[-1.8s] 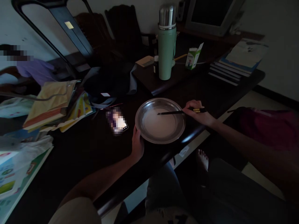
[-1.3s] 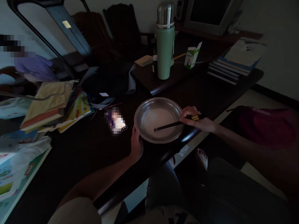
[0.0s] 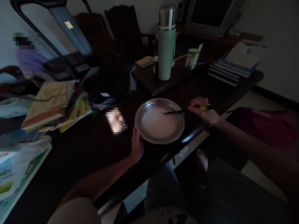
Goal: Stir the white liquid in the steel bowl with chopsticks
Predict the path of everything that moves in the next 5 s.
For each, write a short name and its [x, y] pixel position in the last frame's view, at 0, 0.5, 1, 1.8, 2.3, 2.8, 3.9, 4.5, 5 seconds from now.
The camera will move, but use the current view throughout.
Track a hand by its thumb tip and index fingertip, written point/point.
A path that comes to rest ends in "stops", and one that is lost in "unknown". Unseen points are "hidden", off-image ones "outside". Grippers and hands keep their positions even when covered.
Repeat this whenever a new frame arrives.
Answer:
pair of black chopsticks with gold bands: [187, 110] [173, 120] [192, 118] [191, 120] [179, 112] [179, 124] [180, 112] [175, 121] [192, 118]
right hand: [187, 107]/[190, 110] [172, 118]/[176, 120] [191, 113]/[197, 116] [190, 114]/[196, 118] [179, 110]/[182, 113] [179, 120]/[183, 122] [179, 110]/[183, 113] [175, 119]/[178, 121] [191, 114]/[196, 116]

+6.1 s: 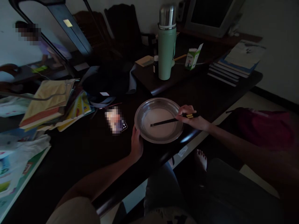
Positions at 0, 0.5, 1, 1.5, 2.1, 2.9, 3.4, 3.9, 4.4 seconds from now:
pair of black chopsticks with gold bands: [174, 120] [190, 116] [175, 113] [181, 123] [192, 115] [190, 114] [174, 117] [188, 121] [183, 111]
right hand: [174, 118]/[178, 119] [189, 112]/[194, 114] [175, 111]/[178, 113] [181, 120]/[186, 122] [190, 112]/[196, 114] [189, 110]/[194, 113] [174, 115]/[177, 117] [187, 118]/[192, 120] [181, 109]/[185, 111]

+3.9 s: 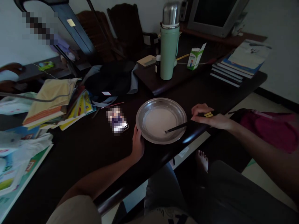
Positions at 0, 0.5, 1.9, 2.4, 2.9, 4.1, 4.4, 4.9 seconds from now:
pair of black chopsticks with gold bands: [190, 122] [185, 111] [175, 121] [194, 119] [180, 111] [190, 123] [176, 119] [193, 117]
right hand: [190, 119]/[195, 121] [183, 109]/[187, 112] [174, 119]/[178, 120] [192, 114]/[198, 117] [180, 109]/[182, 112] [191, 118]/[196, 121] [176, 117]/[180, 118] [192, 113]/[198, 116]

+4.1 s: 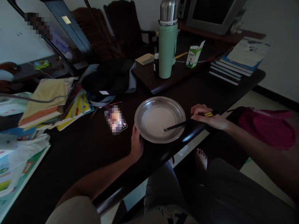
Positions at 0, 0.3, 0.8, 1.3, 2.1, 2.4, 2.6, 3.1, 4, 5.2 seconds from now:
pair of black chopsticks with gold bands: [189, 121] [174, 118] [192, 116] [176, 109] [176, 102] [185, 104] [175, 105] [191, 106] [185, 127] [194, 129]
right hand: [190, 117]/[195, 120] [175, 116]/[178, 117] [191, 112]/[197, 115] [177, 104]/[181, 104] [180, 94]/[186, 93] [192, 86]/[193, 91] [179, 90]/[179, 95] [198, 91]/[190, 105] [188, 119]/[188, 124] [196, 123]/[196, 131]

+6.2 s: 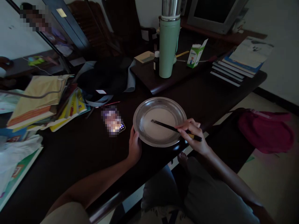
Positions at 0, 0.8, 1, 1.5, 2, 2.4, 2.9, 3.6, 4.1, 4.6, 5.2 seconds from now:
pair of black chopsticks with gold bands: [176, 129] [178, 127] [193, 129] [176, 129] [193, 139] [182, 127] [181, 135] [179, 133] [198, 135] [186, 127] [177, 128]
right hand: [179, 130]/[180, 134] [180, 128]/[181, 132] [194, 127]/[197, 134] [178, 131]/[179, 135] [194, 134]/[195, 141] [184, 127]/[185, 131] [182, 140]/[181, 140] [183, 136]/[181, 137] [200, 129]/[194, 135] [188, 128]/[184, 129] [180, 129]/[176, 131]

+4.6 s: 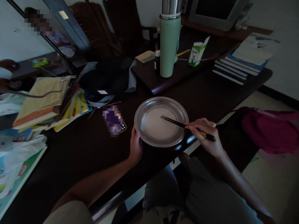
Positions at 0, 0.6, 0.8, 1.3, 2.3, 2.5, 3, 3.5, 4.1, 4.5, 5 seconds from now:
pair of black chopsticks with gold bands: [187, 127] [178, 128] [189, 126] [180, 133] [180, 126] [192, 127] [178, 128] [198, 136] [194, 127] [183, 133] [198, 128]
right hand: [189, 128]/[185, 129] [182, 129]/[178, 131] [191, 125]/[187, 128] [184, 131]/[180, 135] [183, 126]/[179, 128] [195, 124]/[190, 128] [181, 127]/[177, 131] [199, 128]/[195, 136] [196, 125]/[191, 129] [185, 131]/[181, 136] [200, 125]/[196, 130]

